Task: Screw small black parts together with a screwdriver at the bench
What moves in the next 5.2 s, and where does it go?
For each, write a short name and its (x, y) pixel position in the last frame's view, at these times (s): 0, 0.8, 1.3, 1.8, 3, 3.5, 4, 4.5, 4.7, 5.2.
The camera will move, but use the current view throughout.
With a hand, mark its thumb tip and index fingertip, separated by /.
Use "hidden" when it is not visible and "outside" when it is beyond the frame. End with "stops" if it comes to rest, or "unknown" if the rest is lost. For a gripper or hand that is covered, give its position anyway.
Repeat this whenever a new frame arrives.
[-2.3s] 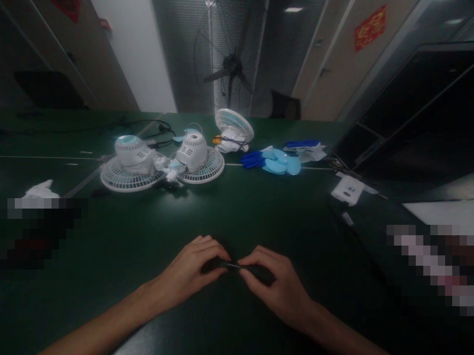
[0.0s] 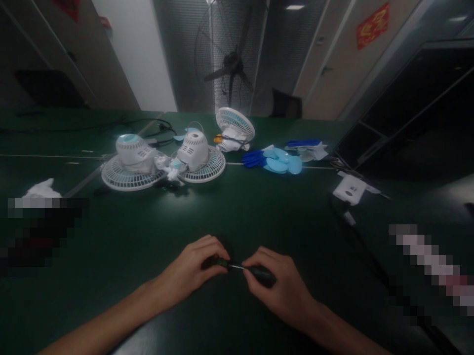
black-handled screwdriver: (258, 272) (256, 266) (261, 263) stops
small black part: (223, 263) (221, 261) (171, 209) hidden hidden hidden hidden hidden hidden hidden
left hand: (227, 272)/(229, 264) (227, 273)/(228, 265) (166, 215)/(173, 206) (139, 207)/(143, 195) (129, 217)/(133, 207) (130, 212)/(132, 208) (141, 206)/(144, 202) (131, 200)/(128, 194) (135, 203)/(136, 192) (135, 204)/(138, 194)
right hand: (249, 272)/(243, 272) (246, 268)/(241, 265) (250, 263)/(246, 261) stops

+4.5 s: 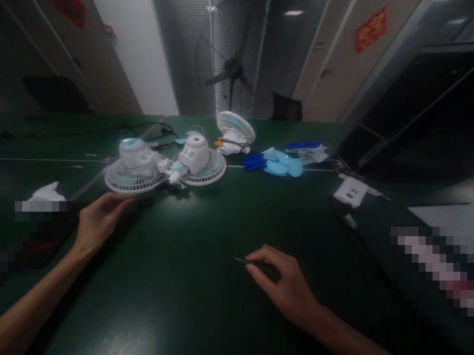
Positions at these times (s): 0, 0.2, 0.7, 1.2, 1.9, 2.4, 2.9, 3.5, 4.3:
left hand: (133, 203)/(130, 197) (137, 206)/(138, 195) (137, 207)/(140, 197) (147, 205)/(146, 199) stops

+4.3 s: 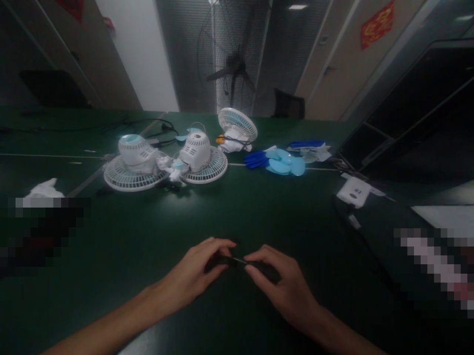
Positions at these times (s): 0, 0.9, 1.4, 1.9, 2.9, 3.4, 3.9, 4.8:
small black part: hidden hidden hidden hidden (144, 193) (190, 226) (224, 262) (199, 226)
left hand: (224, 269)/(235, 247) (147, 201)/(147, 192) (139, 198)/(135, 188) (136, 194)/(133, 186) (148, 197)/(146, 188) (189, 228)/(190, 225) (226, 271)/(232, 258) (196, 231)/(203, 226)

